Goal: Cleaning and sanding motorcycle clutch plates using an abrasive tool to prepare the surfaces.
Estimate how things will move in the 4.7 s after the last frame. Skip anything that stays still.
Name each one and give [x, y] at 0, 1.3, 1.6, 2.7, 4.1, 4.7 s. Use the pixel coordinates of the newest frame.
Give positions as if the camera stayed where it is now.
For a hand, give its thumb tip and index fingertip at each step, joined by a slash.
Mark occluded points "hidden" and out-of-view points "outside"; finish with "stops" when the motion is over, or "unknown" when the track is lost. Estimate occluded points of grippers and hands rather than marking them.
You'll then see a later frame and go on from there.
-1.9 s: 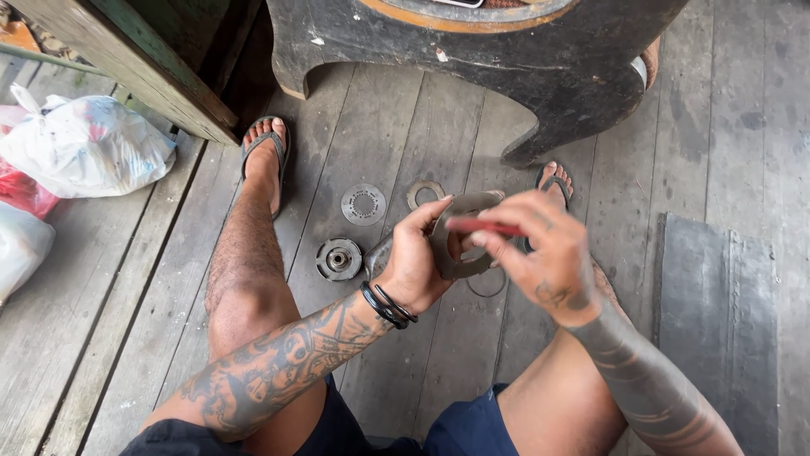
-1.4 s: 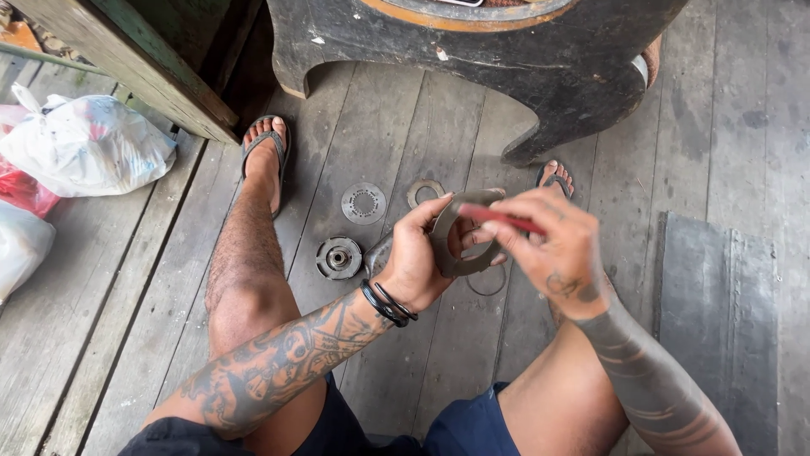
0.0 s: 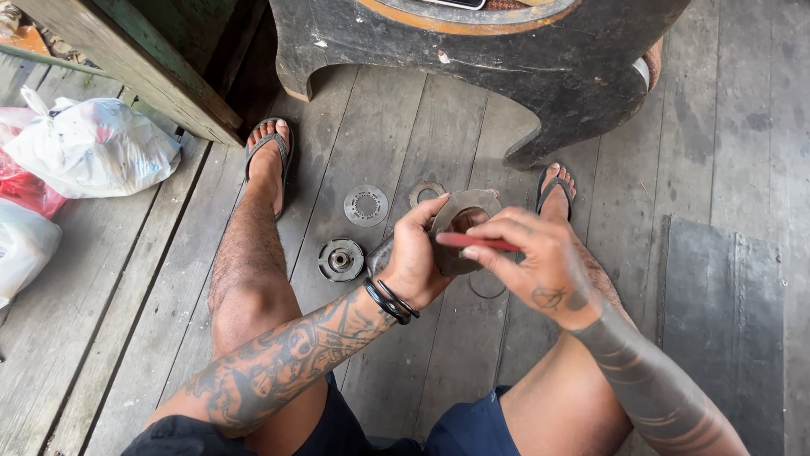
ring-shaped metal clutch plate: [466, 231] [398, 222] [416, 236] [460, 246] [479, 245] [475, 242]
red stick-shaped abrasive tool: [491, 243] [490, 97] [494, 221] [506, 233] [503, 233] [498, 239]
left hand: [441, 196]/[471, 208] [361, 187]/[421, 178] [389, 200]/[423, 206] [442, 203]/[478, 213] [455, 200]/[470, 217] [456, 190]/[463, 224]
right hand: [470, 249]/[469, 237] [459, 100]/[469, 45] [475, 231]/[482, 210] [476, 244]/[480, 232] [482, 234]/[489, 223] [481, 241]/[484, 232]

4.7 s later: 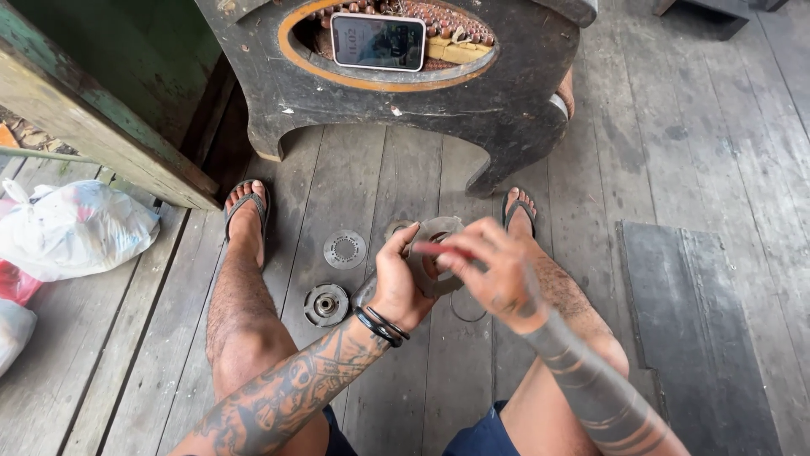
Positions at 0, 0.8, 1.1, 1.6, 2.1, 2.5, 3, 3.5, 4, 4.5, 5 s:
red stick-shaped abrasive tool: [456, 252] [463, 244] [454, 253] [466, 244] [454, 256] [475, 240] [452, 265] [482, 236] [453, 263] [471, 241] [454, 262]
left hand: [413, 214]/[424, 244] [415, 220]/[431, 237] [415, 209]/[429, 254] [418, 218]/[435, 235] [416, 213]/[433, 243] [415, 224]/[440, 235] [412, 225]/[440, 233] [418, 222]/[443, 232] [413, 223]/[439, 234] stops
right hand: [442, 256]/[442, 247] [448, 247]/[447, 240] [445, 259]/[442, 252] [454, 247]/[450, 239] [447, 260]/[444, 254] [460, 245]/[461, 234] [434, 272]/[434, 259] [465, 242]/[467, 231] [440, 268]/[437, 257] [458, 246]/[458, 238] [439, 269]/[438, 259]

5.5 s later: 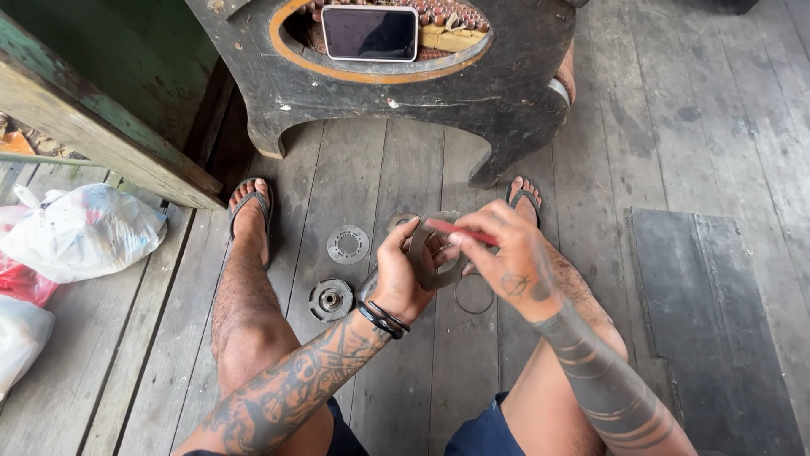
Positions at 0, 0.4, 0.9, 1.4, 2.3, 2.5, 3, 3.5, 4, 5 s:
red stick-shaped abrasive tool: [471, 233] [452, 248] [469, 237] [454, 250] [495, 224] [470, 243] [496, 225] [467, 254] [501, 224] [494, 224]
left hand: [412, 215]/[431, 229] [408, 219]/[422, 241] [413, 213]/[433, 225] [408, 225]/[423, 242] [419, 216]/[445, 223] [418, 218]/[442, 224] [418, 222]/[447, 225] [417, 225]/[437, 231] [422, 219]/[448, 226] [424, 219]/[450, 226]
right hand: [456, 237]/[455, 232] [441, 252]/[437, 247] [457, 243]/[451, 237] [442, 256]/[439, 248] [468, 228]/[470, 217] [454, 249]/[452, 242] [470, 231]/[471, 220] [445, 263]/[442, 252] [473, 227]/[477, 216] [473, 226]/[477, 217]

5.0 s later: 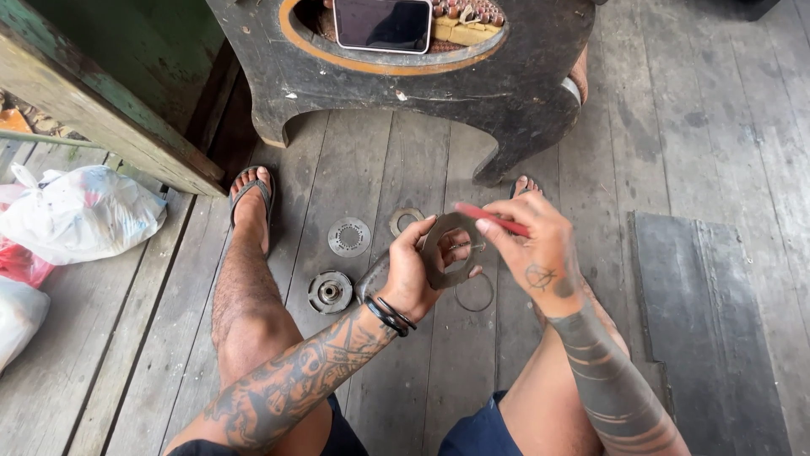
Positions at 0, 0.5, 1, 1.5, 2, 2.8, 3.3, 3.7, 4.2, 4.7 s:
red stick-shaped abrasive tool: [501, 223] [463, 257] [493, 227] [460, 256] [487, 229] [464, 251] [492, 235] [488, 224] [464, 247] [485, 227]
left hand: [429, 216]/[456, 224] [423, 220]/[446, 229] [430, 209]/[457, 219] [421, 213]/[445, 222] [422, 214]/[448, 222] [416, 221]/[434, 232] [419, 214]/[448, 225] [420, 215]/[450, 221] [416, 216]/[441, 230] [421, 215]/[450, 223]
right hand: [480, 224]/[484, 216] [446, 263]/[441, 253] [472, 232]/[474, 220] [441, 261]/[437, 253] [470, 232]/[470, 222] [447, 260]/[443, 253] [465, 240]/[464, 228] [468, 231]/[470, 218] [447, 252]/[447, 244] [465, 230]/[465, 220]

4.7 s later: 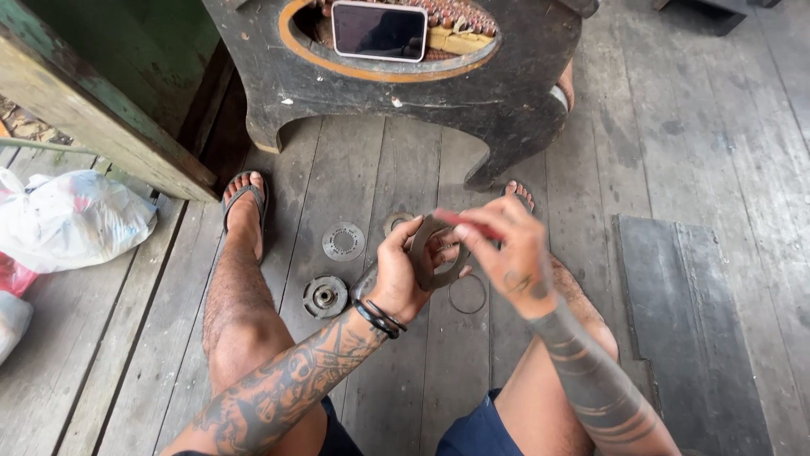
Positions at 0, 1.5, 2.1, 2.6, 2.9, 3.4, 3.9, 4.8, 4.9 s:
red stick-shaped abrasive tool: [480, 227] [447, 251] [451, 262] [476, 223] [483, 220] [448, 259] [482, 223] stops
left hand: [417, 216]/[445, 223] [409, 217]/[427, 231] [408, 218]/[435, 229] [413, 214]/[437, 225] [415, 214]/[440, 223] [412, 219]/[439, 226] [416, 213]/[444, 222] stops
right hand: [460, 230]/[460, 220] [431, 257]/[428, 248] [431, 265]/[431, 253] [458, 227]/[461, 216] [463, 222]/[466, 212] [430, 266]/[429, 253] [462, 222]/[466, 213] [454, 235]/[454, 229] [462, 227]/[464, 220]

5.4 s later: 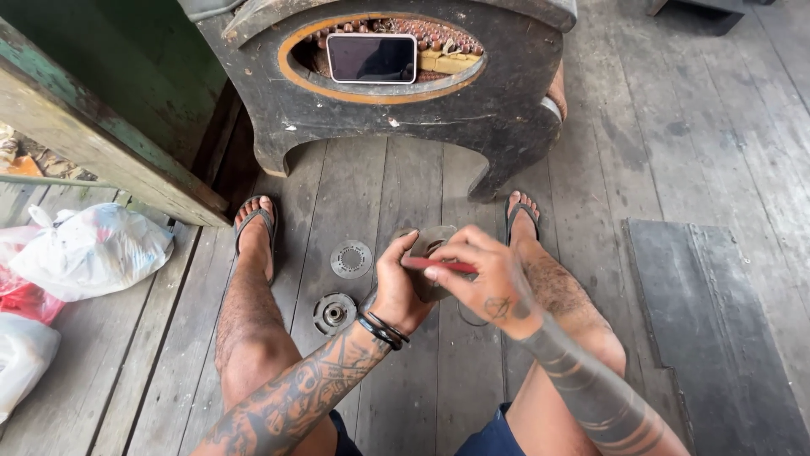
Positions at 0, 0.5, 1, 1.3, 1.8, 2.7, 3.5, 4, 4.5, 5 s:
red stick-shaped abrasive tool: [449, 266] [482, 235] [445, 264] [447, 262] [479, 232] [459, 246] [459, 252] [467, 246] [456, 258] [468, 242]
left hand: [410, 231]/[434, 242] [413, 224]/[439, 232] [407, 227]/[431, 233] [403, 233]/[424, 240] [413, 225]/[437, 235] [408, 226]/[425, 239] [409, 224]/[433, 237] [412, 226]/[436, 237] [406, 222]/[418, 257] [410, 229]/[439, 236]
right hand: [432, 272]/[431, 262] [462, 236]/[465, 228] [428, 268]/[426, 264] [430, 269]/[431, 260] [459, 232]/[466, 224] [440, 251]/[440, 245] [441, 256]/[442, 252] [450, 249]/[449, 243] [438, 262]/[439, 259] [453, 245]/[452, 238]

